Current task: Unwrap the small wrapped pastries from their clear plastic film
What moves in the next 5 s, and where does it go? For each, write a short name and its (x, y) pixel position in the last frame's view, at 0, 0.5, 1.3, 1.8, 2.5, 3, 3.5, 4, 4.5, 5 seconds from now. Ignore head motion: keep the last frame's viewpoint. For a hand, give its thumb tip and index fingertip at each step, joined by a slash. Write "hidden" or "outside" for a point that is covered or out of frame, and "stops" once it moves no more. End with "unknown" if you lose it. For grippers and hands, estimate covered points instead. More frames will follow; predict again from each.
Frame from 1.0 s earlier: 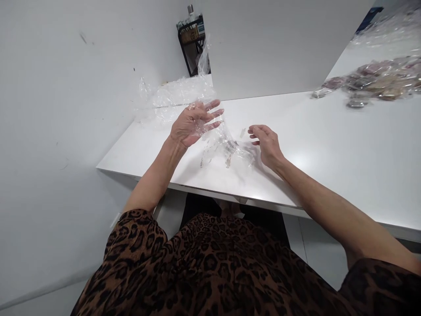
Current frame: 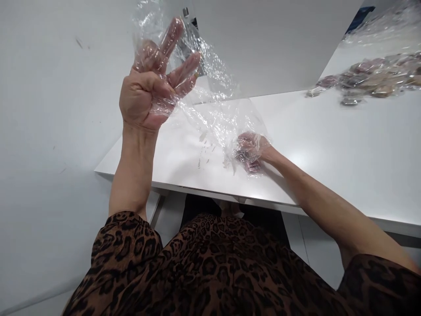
clear plastic film: (201, 97) (179, 143) (153, 169) (160, 175) (174, 173) (181, 177) (189, 182) (199, 197) (162, 166) (146, 100)
small wrapped pink pastry: (228, 149) (228, 149) (221, 154) (220, 155) (329, 152) (357, 138) (345, 90) hidden hidden hidden
small wrapped dark pastry: (245, 154) (258, 164) (234, 155) (234, 156) (327, 146) (345, 139) (346, 85) hidden hidden hidden
left hand: (168, 76)/(161, 35) (170, 124)/(170, 104) (147, 160)/(144, 142) (151, 165)/(149, 148) (159, 166)/(160, 147) unknown
right hand: (235, 140)/(238, 143) (250, 170)/(254, 157) (230, 152)/(239, 148) (229, 161)/(237, 150) (325, 145)/(343, 144) (344, 131)/(359, 129) (335, 83)/(348, 80) (214, 185)/(214, 185) (207, 143)/(208, 139) (225, 137)/(228, 137)

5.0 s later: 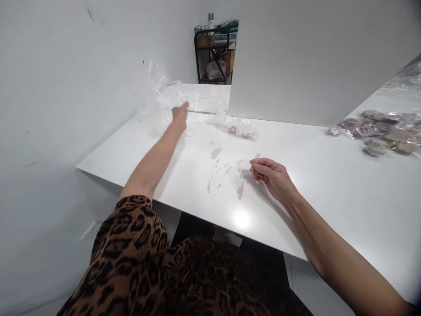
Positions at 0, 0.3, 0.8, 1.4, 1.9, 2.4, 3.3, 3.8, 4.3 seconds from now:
clear plastic film: (164, 101) (165, 115) stops
clear plastic film: (237, 128) (249, 129) (333, 174) (301, 174) (311, 202) (305, 221) (293, 212) (379, 254) (345, 234)
small wrapped pink pastry: (234, 131) (248, 137) (279, 151) (272, 154) (253, 160) (242, 172) (270, 160) (270, 164) (258, 166)
small wrapped purple pastry: (247, 134) (247, 134) (282, 153) (287, 154) (253, 165) (258, 167) (267, 172) (257, 172) (249, 172)
left hand: (191, 97)/(189, 99) (241, 131)/(244, 131) (292, 137)/(287, 137) (253, 147)/(256, 150) (254, 144)/(246, 145) (255, 155)/(251, 163) unknown

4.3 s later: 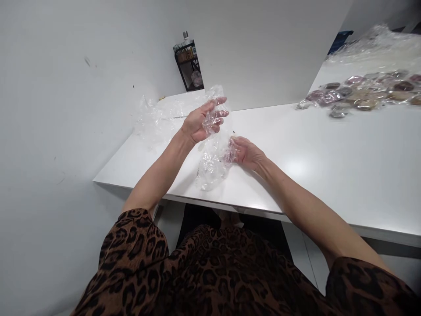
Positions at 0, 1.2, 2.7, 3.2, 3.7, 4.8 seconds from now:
clear plastic film: (214, 149) (159, 154) (180, 171) (185, 171) (183, 175) (148, 103)
small wrapped pink pastry: (232, 147) (229, 143) (288, 150) (312, 93) hidden hidden
small wrapped purple pastry: (230, 156) (233, 163) (281, 155) hidden hidden hidden
left hand: (207, 99)/(215, 99) (145, 114)/(158, 110) (168, 153)/(174, 145) (177, 151)/(183, 145) (191, 134)/(210, 123) (126, 93)/(122, 91)
right hand: (232, 140)/(236, 136) (228, 170)/(227, 161) (279, 145)/(285, 145) (295, 103)/(300, 101) unknown

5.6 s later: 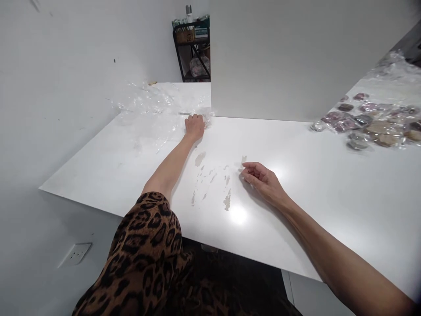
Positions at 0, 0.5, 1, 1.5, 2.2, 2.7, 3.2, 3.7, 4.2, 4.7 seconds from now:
clear plastic film: (201, 119) (248, 180) (251, 184) (266, 225) (270, 236) (231, 226) (225, 216) (232, 207) (246, 213) hidden
small wrapped pink pastry: hidden (252, 186) (253, 188) (270, 231) stops
small wrapped dark pastry: hidden hidden (258, 218) outside stops
left hand: (205, 122)/(203, 118) (242, 179)/(238, 174) (235, 161)/(229, 166) outside/(277, 276) (253, 188)/(252, 179) unknown
right hand: (244, 175)/(243, 168) (251, 168)/(258, 161) (273, 153)/(270, 158) (262, 169)/(271, 160) (280, 184)/(256, 163) (259, 169)/(262, 170) (252, 170)/(252, 172) (259, 166)/(260, 167) (298, 155)/(297, 156) (283, 172)/(282, 170)

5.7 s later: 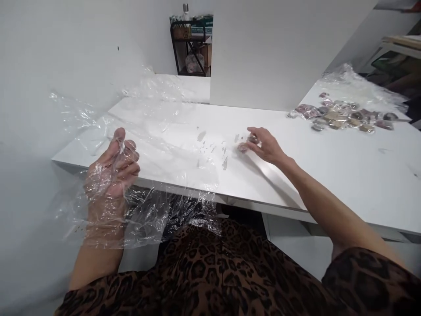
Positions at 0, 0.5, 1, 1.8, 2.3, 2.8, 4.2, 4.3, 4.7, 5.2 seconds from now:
clear plastic film: (135, 184) (138, 184) (139, 181) (135, 186) (141, 182) (147, 177) (153, 85) (165, 88) stops
small wrapped pink pastry: (253, 139) (250, 152) (273, 160) (253, 157) (273, 152) hidden hidden hidden hidden hidden
small wrapped dark pastry: (242, 147) (240, 154) (244, 157) (236, 158) (257, 154) hidden hidden hidden hidden hidden
clear plastic film: hidden hidden hidden (210, 103) (210, 103) (210, 103) (210, 103) (210, 103) (214, 102) (250, 132)
small wrapped purple pastry: hidden hidden hidden hidden (209, 106) (209, 106) (209, 106) (209, 106) (219, 119) (233, 136)
left hand: (118, 143)/(116, 128) (120, 153)/(115, 134) (141, 145)/(138, 124) (139, 155)/(145, 145) unknown
right hand: (243, 148)/(243, 134) (241, 156)/(239, 150) (261, 165)/(257, 150) (231, 166)/(237, 153) (266, 158)/(258, 152) unknown

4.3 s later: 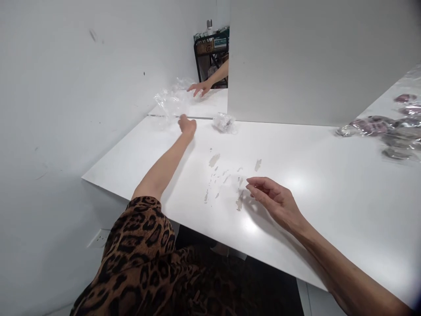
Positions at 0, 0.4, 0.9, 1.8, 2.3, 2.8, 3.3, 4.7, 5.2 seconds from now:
clear plastic film: (224, 123) (227, 123) (270, 188) (345, 200) (260, 216) (240, 271) (236, 247) (212, 185) (183, 197)
small wrapped purple pastry: (223, 126) (234, 142) (252, 168) (256, 199) (225, 186) (232, 202) (224, 189) (196, 210) (196, 210)
right hand: (251, 188)/(246, 184) (253, 185)/(249, 182) (271, 166)/(272, 164) (358, 149)/(356, 150) (325, 159)/(344, 147) (258, 171)/(264, 178) (279, 178)/(287, 181) (248, 162)/(245, 154) (249, 191)/(242, 188)

